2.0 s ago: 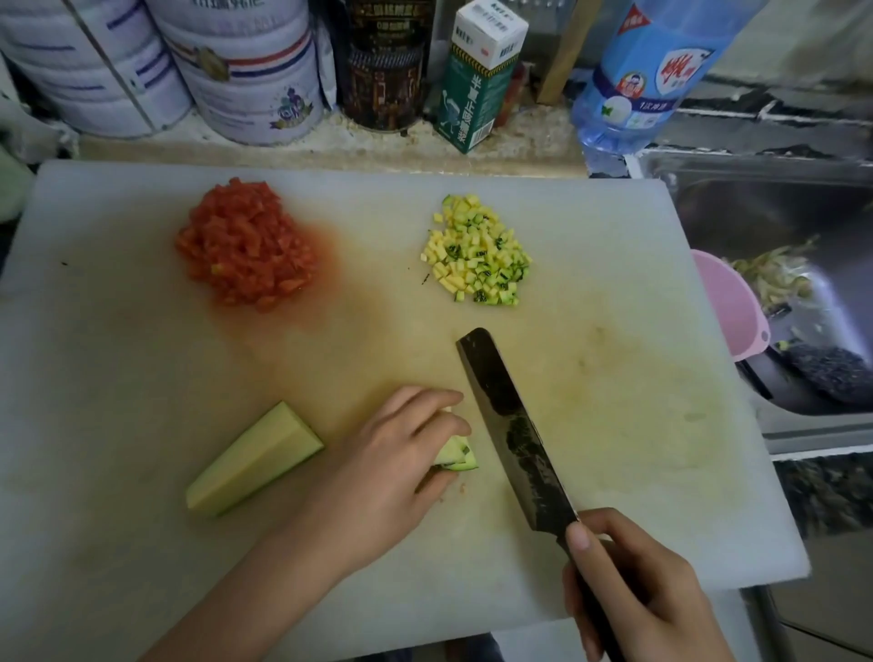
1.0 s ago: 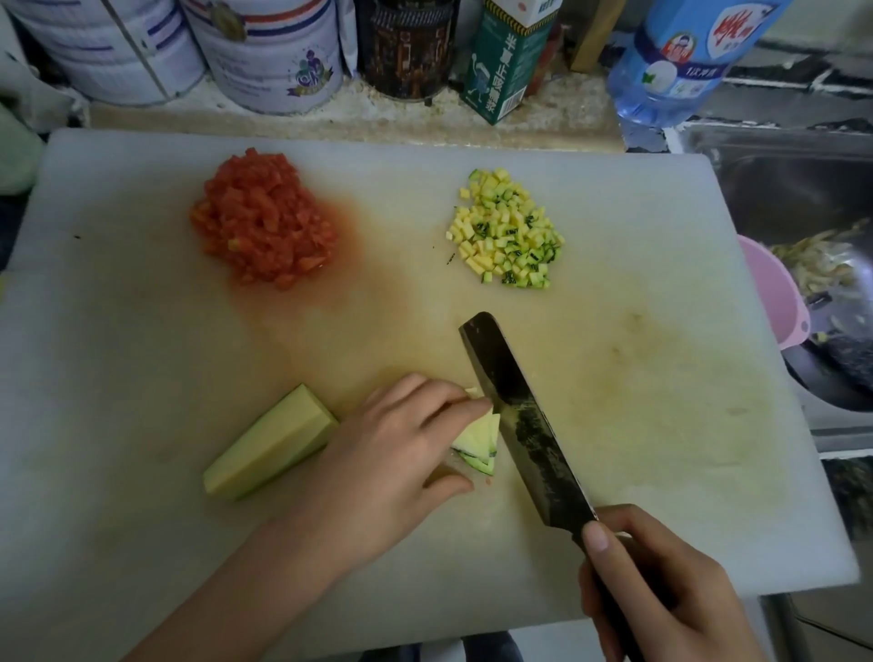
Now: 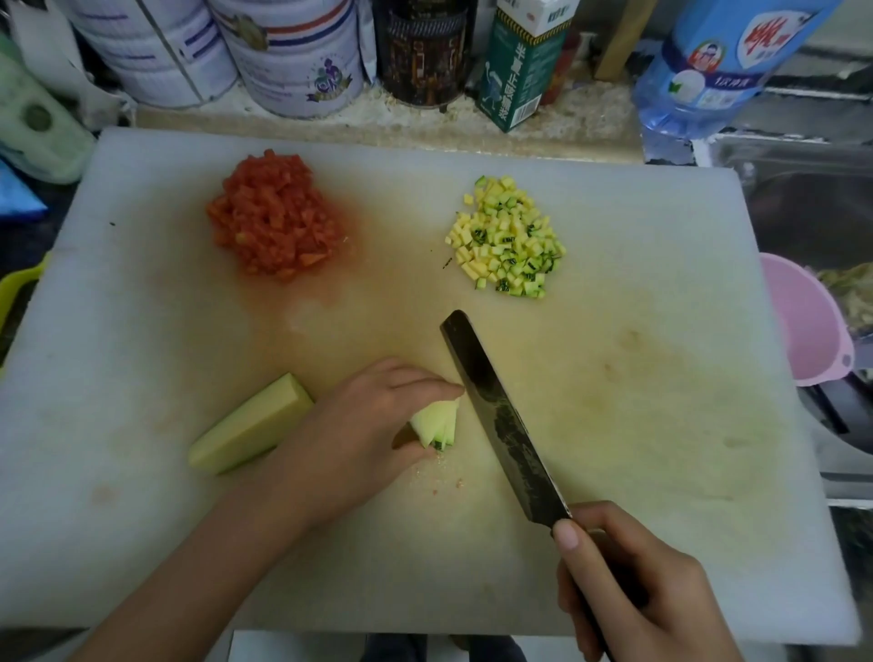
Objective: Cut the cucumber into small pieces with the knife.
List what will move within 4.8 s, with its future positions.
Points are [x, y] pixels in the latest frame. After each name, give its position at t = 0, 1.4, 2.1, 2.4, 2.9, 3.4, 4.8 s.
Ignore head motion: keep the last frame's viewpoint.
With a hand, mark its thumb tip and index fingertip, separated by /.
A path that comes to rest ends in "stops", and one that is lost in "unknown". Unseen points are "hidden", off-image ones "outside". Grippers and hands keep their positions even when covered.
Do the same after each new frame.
black kitchen knife: [527, 464] [500, 430] [496, 423] [502, 412] [498, 416] [487, 438] [490, 422]
bunch of cucumber slices: [435, 422] [445, 413] [445, 411] [442, 411] [449, 411] [450, 413] [443, 422]
left hand: [436, 453]/[464, 383] [448, 434]/[444, 396] [442, 428]/[441, 404] [445, 432]/[435, 385] [444, 426]/[438, 404] [438, 428]/[436, 412] [430, 430]/[431, 417]
right hand: [559, 543]/[549, 551] [538, 483]/[539, 514] [531, 479]/[535, 510] [541, 464]/[541, 477] [553, 460]/[543, 485] [510, 452]/[533, 490] [537, 485]/[527, 498]

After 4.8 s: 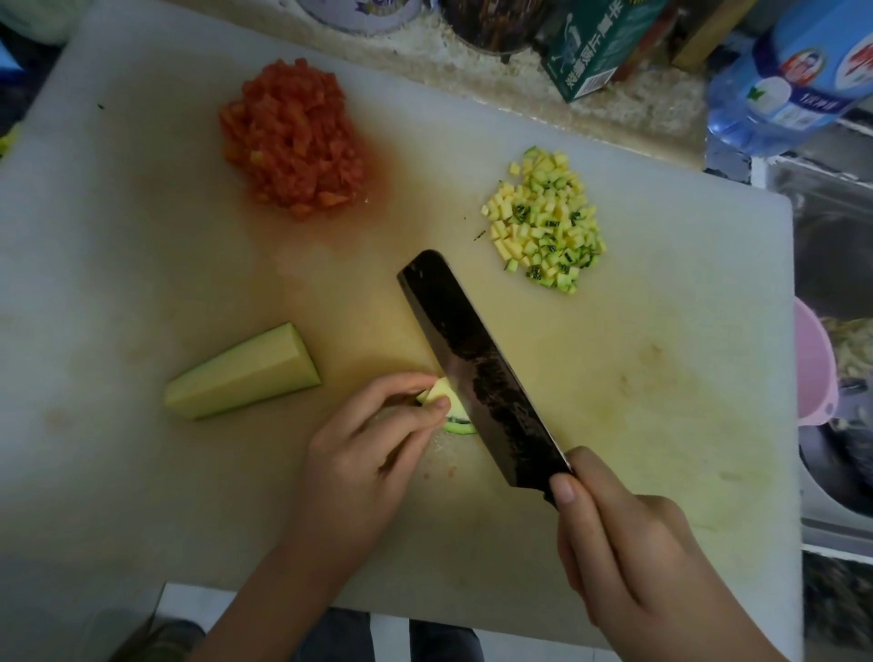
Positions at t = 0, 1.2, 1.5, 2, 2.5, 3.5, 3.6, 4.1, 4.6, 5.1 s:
black kitchen knife: [516, 424] [483, 426] [475, 372] [502, 423] [492, 434] [452, 386] [456, 376] [571, 393] [588, 404] [549, 462]
bunch of cucumber slices: [449, 407] [448, 410] [447, 410] [446, 411] [442, 414] [442, 408] [442, 411] [450, 401] [471, 393] [483, 388]
left hand: [434, 413]/[436, 398] [436, 429]/[435, 401] [441, 426]/[438, 401] [426, 425]/[420, 400] [423, 424]/[426, 401] [423, 418]/[424, 409] [427, 420]/[426, 413] [442, 428]/[453, 375] [465, 428]/[444, 355] [491, 407]/[492, 383]
right hand: [562, 505]/[541, 512] [507, 472]/[511, 486] [500, 421]/[504, 446] [551, 513]/[539, 516] [530, 518]/[521, 512] [468, 434]/[481, 454] [475, 415]/[482, 445] [607, 434]/[603, 480] [640, 466]/[632, 493] [565, 512]/[592, 503]

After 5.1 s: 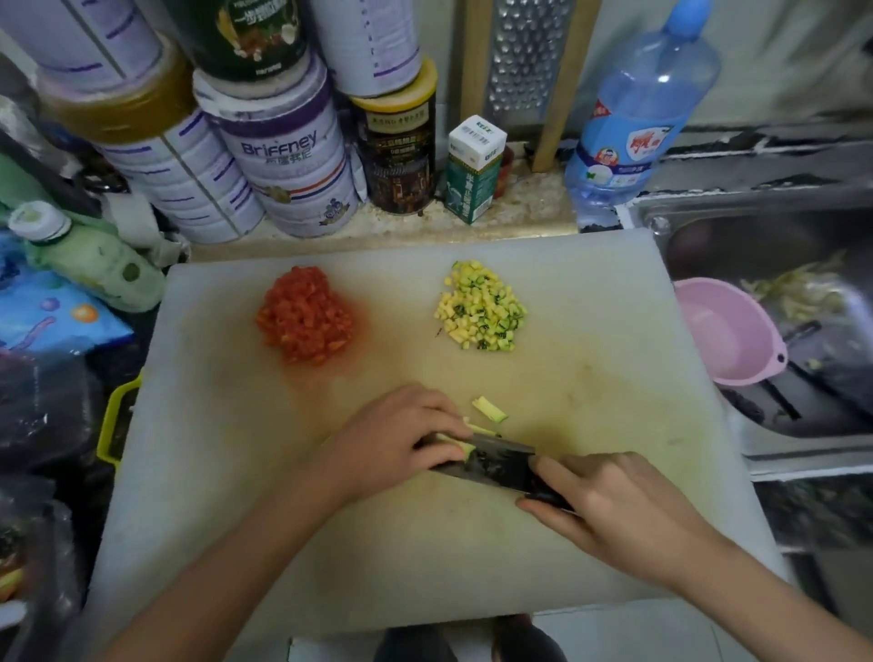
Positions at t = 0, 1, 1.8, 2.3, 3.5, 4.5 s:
black kitchen knife: [516, 470] [534, 475] [538, 408] [555, 466] [505, 445] [508, 449]
left hand: [468, 445]/[470, 430] [453, 461]/[454, 397] [465, 463]/[442, 402] [435, 436]/[445, 412] [439, 425]/[449, 408] [425, 424]/[446, 419]
right hand: [527, 497]/[556, 490] [556, 527]/[562, 537] [571, 434]/[581, 454] [575, 507]/[577, 534] [510, 481]/[498, 514] [522, 481]/[508, 513]

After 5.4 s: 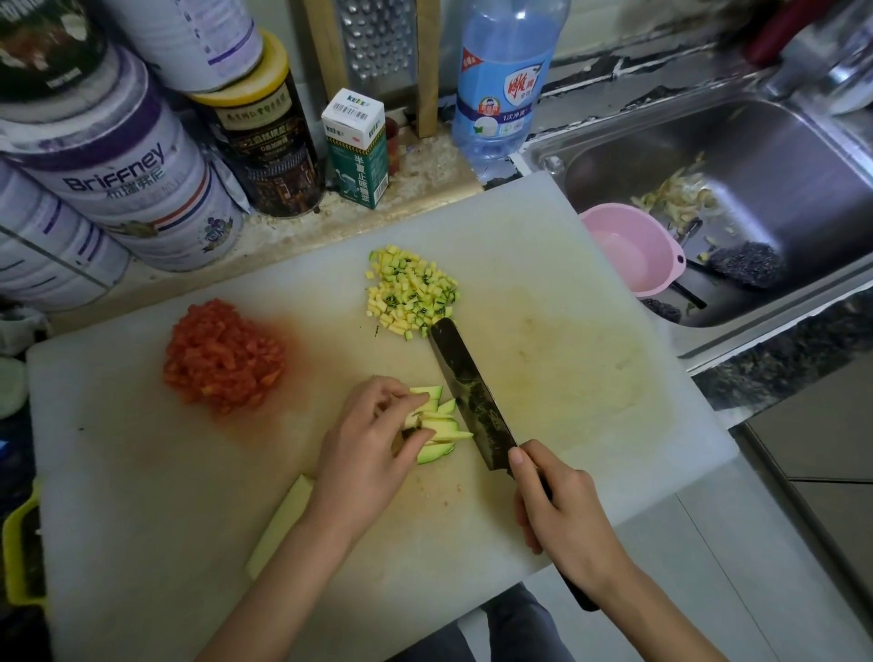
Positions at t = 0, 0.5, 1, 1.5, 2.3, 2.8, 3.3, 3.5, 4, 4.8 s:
black kitchen knife: [487, 423] [476, 418] [475, 423] [470, 430] [467, 440] [458, 445] [480, 430] [461, 443] [455, 440] [446, 410]
left hand: [428, 435]/[423, 399] [430, 443]/[424, 415] [415, 424]/[423, 408] [446, 461]/[431, 397] [441, 442]/[417, 392] [434, 433]/[415, 399] [433, 435]/[419, 392] [421, 435]/[413, 393] stops
right hand: [513, 452]/[511, 487] [496, 449]/[494, 485] [498, 452]/[495, 488] [493, 464]/[490, 495] [495, 492]/[483, 502] [463, 488]/[475, 505] [494, 470]/[496, 504] [480, 490]/[483, 509] [471, 491]/[473, 503] [462, 443]/[459, 479]

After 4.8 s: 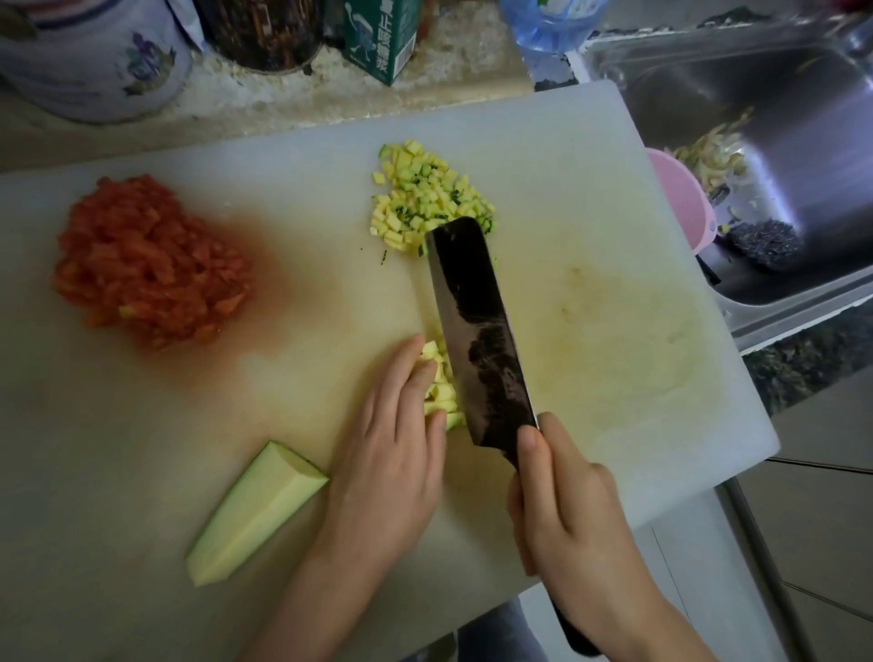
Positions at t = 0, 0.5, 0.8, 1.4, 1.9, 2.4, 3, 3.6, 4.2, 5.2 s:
black kitchen knife: [496, 379] [477, 415] [461, 414] [472, 388] [452, 419] [438, 333] [447, 412] [446, 409] [438, 414] [535, 388]
bunch of cucumber slices: [442, 388] [433, 397] [434, 398] [427, 400] [426, 402] [431, 402] [411, 393] [415, 389] [411, 387] [440, 367]
left hand: [444, 405]/[436, 358] [416, 414]/[408, 381] [414, 415]/[407, 384] [415, 411]/[402, 371] [403, 416]/[402, 390] [398, 412]/[400, 378] [388, 411]/[394, 393] [403, 419]/[402, 402] [405, 413]/[397, 381] [417, 404]/[399, 353]
right hand: [520, 428]/[507, 475] [502, 486]/[497, 499] [478, 461]/[484, 493] [500, 457]/[495, 480] [472, 473]/[477, 499] [459, 365]/[459, 405] [474, 481]/[474, 494] [466, 472]/[463, 492] [452, 466]/[456, 492] [581, 419]/[591, 467]

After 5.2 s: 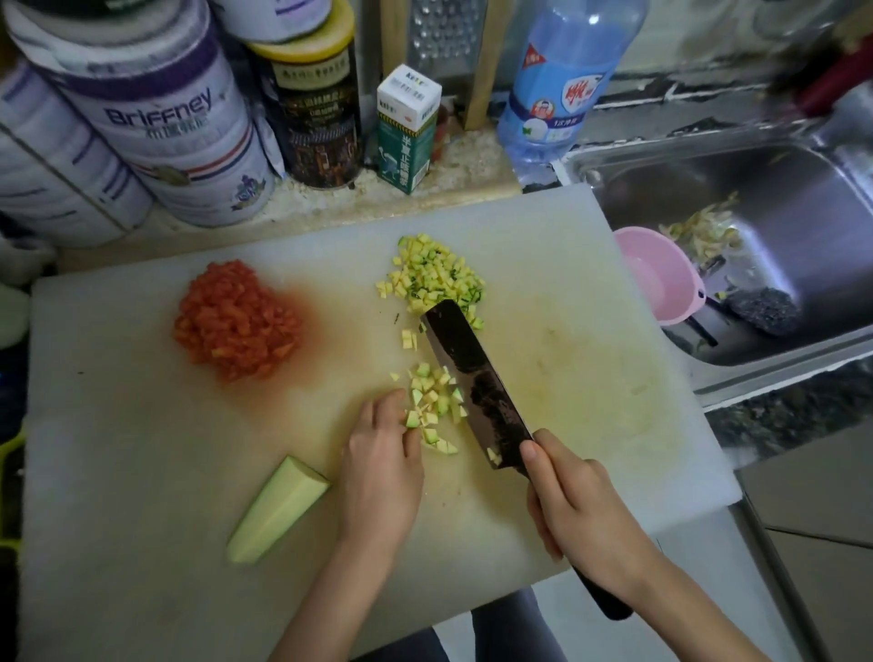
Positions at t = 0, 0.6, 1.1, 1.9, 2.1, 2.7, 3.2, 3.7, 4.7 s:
black kitchen knife: [492, 416] [492, 447] [476, 348] [526, 254] [528, 246] [527, 240] [526, 228] [519, 231] [564, 232]
bunch of cucumber slices: [435, 403] [444, 383] [458, 320] [471, 324] stops
left hand: [415, 432]/[404, 390] [367, 452]/[361, 422] [400, 476]/[388, 461] [408, 334]/[387, 307] [414, 316]/[386, 287] [458, 292]/[459, 247] [470, 250]/[450, 229] [518, 271]/[497, 263] [413, 253]/[413, 240]
right hand: [522, 439]/[535, 480] [533, 448]/[527, 462] [504, 345]/[511, 361] [553, 257]/[574, 285] [555, 249]/[575, 279] [551, 245]/[573, 276] [551, 232]/[572, 263] [543, 236]/[560, 271] [597, 232]/[622, 265]

